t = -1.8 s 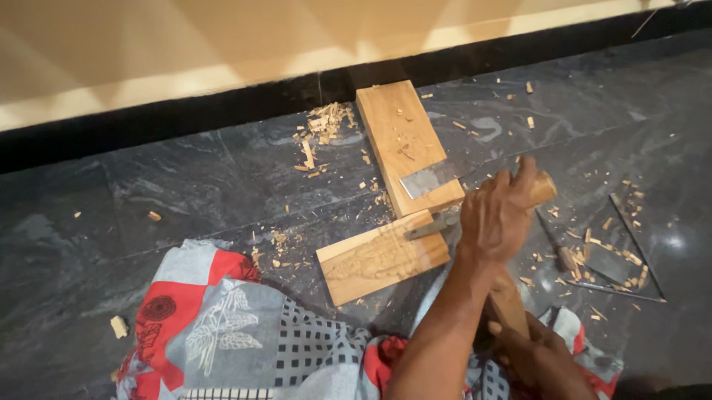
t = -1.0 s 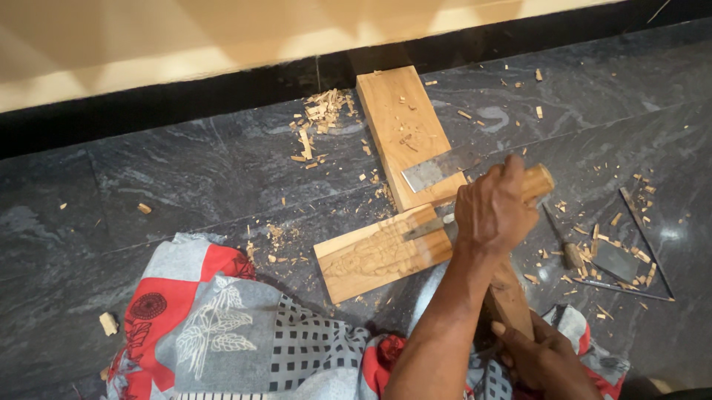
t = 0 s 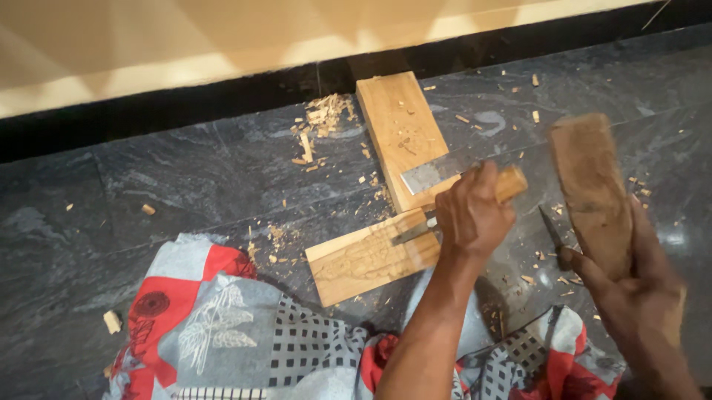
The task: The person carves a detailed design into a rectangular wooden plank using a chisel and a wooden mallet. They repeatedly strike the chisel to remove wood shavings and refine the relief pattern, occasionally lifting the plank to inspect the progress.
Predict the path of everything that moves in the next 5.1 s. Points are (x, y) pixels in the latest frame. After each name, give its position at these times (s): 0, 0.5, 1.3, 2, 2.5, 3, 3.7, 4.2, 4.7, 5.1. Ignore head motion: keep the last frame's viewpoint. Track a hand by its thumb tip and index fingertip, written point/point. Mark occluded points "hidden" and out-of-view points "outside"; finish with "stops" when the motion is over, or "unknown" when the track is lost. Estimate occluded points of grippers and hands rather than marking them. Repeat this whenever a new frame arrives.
carved wooden plank: (374, 257) (374, 257) (371, 283) (401, 277) stops
wooden-handled chisel: (458, 210) (475, 232) (392, 277) (521, 245) (508, 239) (503, 236) (522, 238) (503, 235) (499, 235) (493, 232)
dark wooden block mallet: (595, 206) (588, 250) (512, 291) (552, 301) (553, 292) (602, 251) (665, 237) (664, 238) (701, 241) (612, 233)
left hand: (502, 196)/(492, 180) (528, 237)/(529, 223) (434, 279)/(425, 247) (574, 231)/(571, 211) (567, 235)/(551, 208) (563, 227)/(547, 208) (581, 231)/(571, 219) (554, 221)/(544, 214) (553, 222)/(539, 207) (540, 222)/(529, 205)
right hand: (572, 258)/(625, 197) (565, 294)/(589, 261) (510, 327)/(511, 298) (538, 301)/(530, 301) (534, 303)/(531, 306) (576, 294)/(593, 277) (620, 282)/(662, 253) (621, 288)/(667, 252) (631, 285)/(680, 259) (600, 286)/(659, 229)

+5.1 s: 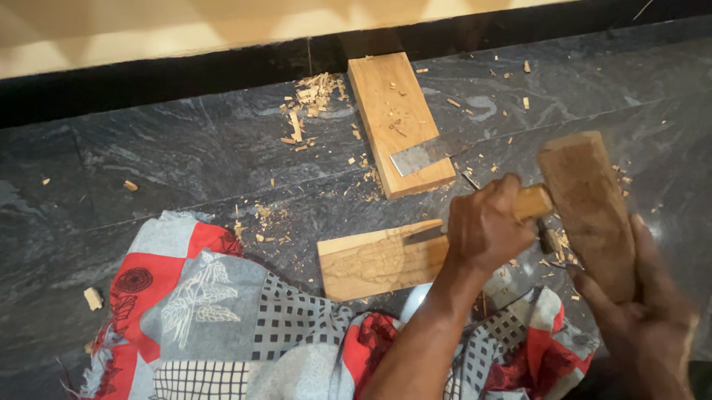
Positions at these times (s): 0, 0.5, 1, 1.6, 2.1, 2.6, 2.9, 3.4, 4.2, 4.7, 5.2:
wooden-handled chisel: (478, 220) (482, 219) (474, 214) (477, 223) (472, 214) (355, 213) (350, 208) (386, 197) (379, 203) (382, 202) (403, 207)
dark wooden block mallet: (593, 222) (643, 228) (645, 218) (658, 221) (593, 231) (503, 254) (504, 252) (474, 233) (532, 240) (657, 219) (456, 179)
left hand: (525, 211)/(514, 193) (533, 213)/(526, 191) (526, 205)/(514, 189) (529, 212)/(522, 198) (523, 202)/(516, 188) (357, 182)/(336, 162) (364, 177)/(347, 166) (372, 163)/(351, 144) (396, 178)/(392, 162) (405, 176)/(405, 166) (437, 184)/(436, 176)
right hand: (580, 274)/(638, 219) (596, 274)/(650, 237) (592, 270)/(669, 224) (603, 272)/(693, 228) (568, 278)/(621, 239) (500, 289)/(520, 256) (502, 295)/(523, 262) (496, 290)/(515, 244) (525, 283)/(564, 243) (617, 280)/(685, 232) (510, 254)/(505, 185)

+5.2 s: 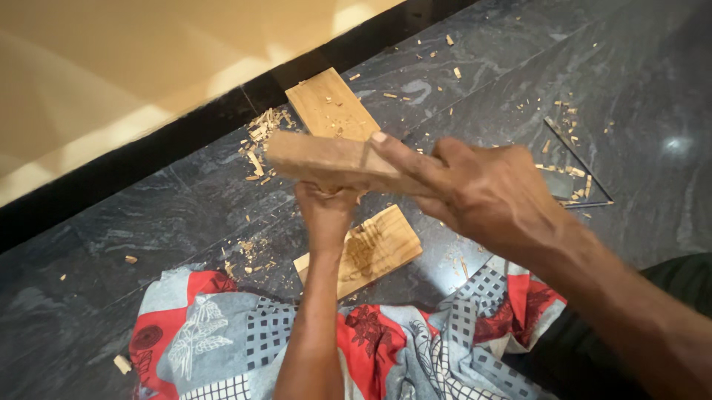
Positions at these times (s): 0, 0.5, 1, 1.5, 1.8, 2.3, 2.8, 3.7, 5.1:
wooden-handled chisel: (333, 201) (323, 198) (327, 196) (336, 200) (333, 200) (315, 203) (321, 198) (318, 202) (328, 204)
dark wooden block mallet: (358, 164) (508, 86) (585, 88) (359, 153) (353, 160) (347, 122) (370, 68) (406, 99) (381, 143)
left hand: (355, 173)/(352, 166) (333, 171)/(330, 165) (342, 170)/(340, 163) (360, 168)/(354, 163) (356, 172)/(348, 167) (330, 178)/(323, 168) (334, 176)/(332, 164) (328, 173)/(324, 163) (344, 172)/(337, 171)
right hand: (427, 211)/(399, 155) (495, 153)/(576, 48) (514, 148)/(501, 109) (418, 199)/(392, 134) (402, 206)/(377, 140) (407, 193)/(404, 109) (423, 159)/(458, 46) (460, 180)/(483, 84) (425, 202)/(414, 135)

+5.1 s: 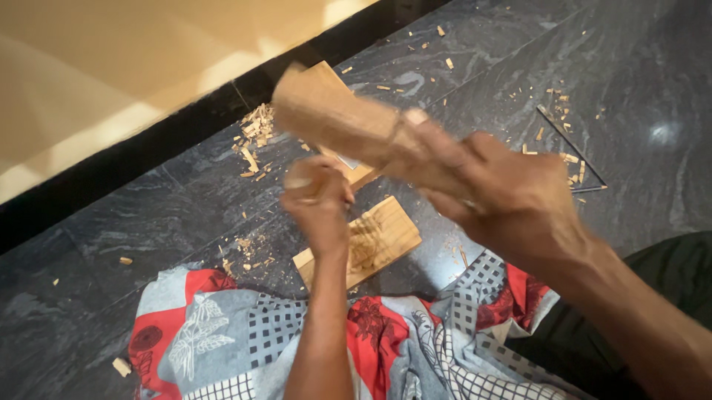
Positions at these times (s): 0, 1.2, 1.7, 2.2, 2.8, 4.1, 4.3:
wooden-handled chisel: (324, 200) (336, 200) (339, 204) (344, 203) (338, 203) (360, 208) (342, 219)
dark wooden block mallet: (375, 136) (392, 89) (348, 141) (368, 123) (404, 108) (399, 143) (375, 170)
left hand: (339, 167)/(332, 166) (350, 172)/(347, 167) (351, 175)/(341, 174) (332, 179)/(326, 174) (347, 178)/(348, 169) (383, 180)/(375, 177) (365, 191)/(354, 187)
right hand: (422, 193)/(408, 125) (454, 186)/(495, 83) (405, 196)/(383, 135) (417, 195)/(410, 111) (460, 197)/(484, 106) (440, 201)/(434, 133) (424, 218)/(399, 166)

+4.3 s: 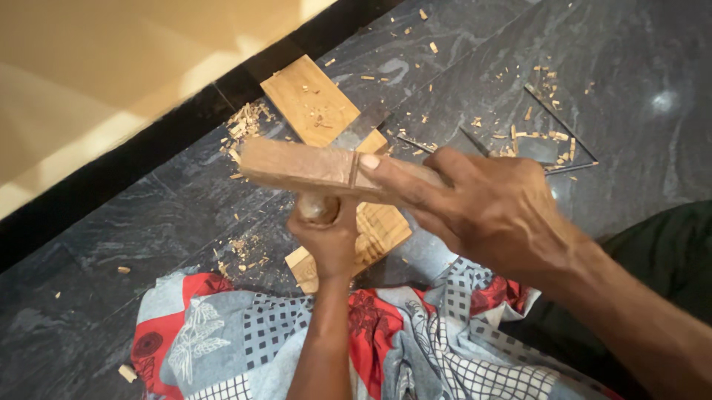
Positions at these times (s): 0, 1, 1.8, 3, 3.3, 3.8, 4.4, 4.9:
carved wooden plank: (349, 244) (349, 244) (349, 244) (349, 244) (353, 243) (361, 216) (437, 149) (434, 162)
wooden-handled chisel: (328, 220) (306, 208) (305, 207) (479, 197) (486, 197) (487, 193) (529, 185) (514, 198)
dark wooden block mallet: (345, 173) (373, 127) (380, 140) (466, 255) stops
left hand: (350, 190)/(339, 186) (315, 179)/(310, 174) (291, 184)/(291, 184) (376, 243)/(332, 187) (354, 275)/(340, 221) (359, 235)/(355, 193) (402, 174)/(346, 125) (380, 161)/(392, 127)
right hand: (405, 217)/(373, 167) (440, 203)/(446, 117) (427, 211)/(437, 126) (467, 215)/(461, 206) (479, 208)/(469, 203) (467, 206)/(474, 209) (508, 205)/(492, 201) (482, 245)/(496, 227)

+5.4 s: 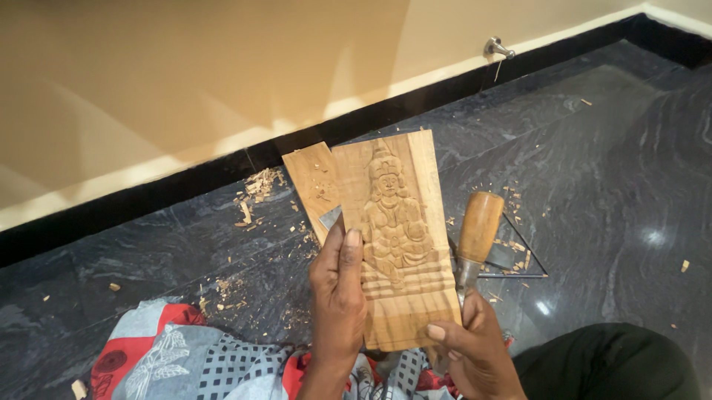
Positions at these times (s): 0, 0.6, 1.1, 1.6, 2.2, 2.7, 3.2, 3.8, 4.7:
carved wooden plank: (397, 241) (393, 241) (389, 245) (387, 249) (359, 258) (341, 292) (342, 294) (330, 306) (319, 314)
wooden-handled chisel: (465, 282) (465, 279) (461, 280) (459, 283) (439, 295) (440, 292) (439, 296) (436, 293) (377, 271)
left hand: (353, 235)/(368, 209) (360, 234)/(373, 209) (345, 232)/(369, 216) (350, 233)/(368, 214) (341, 237)/(347, 228) (343, 282)/(339, 274) (338, 277)/(324, 271) (306, 352)/(289, 296) (394, 242)/(352, 218)
right hand: (434, 326)/(429, 287) (434, 323)/(434, 287) (430, 326)/(437, 300) (428, 329)/(436, 306) (417, 300)/(412, 305) (421, 295)/(415, 303) (420, 299)/(410, 313) (425, 297)/(412, 313) (384, 313)/(385, 293)

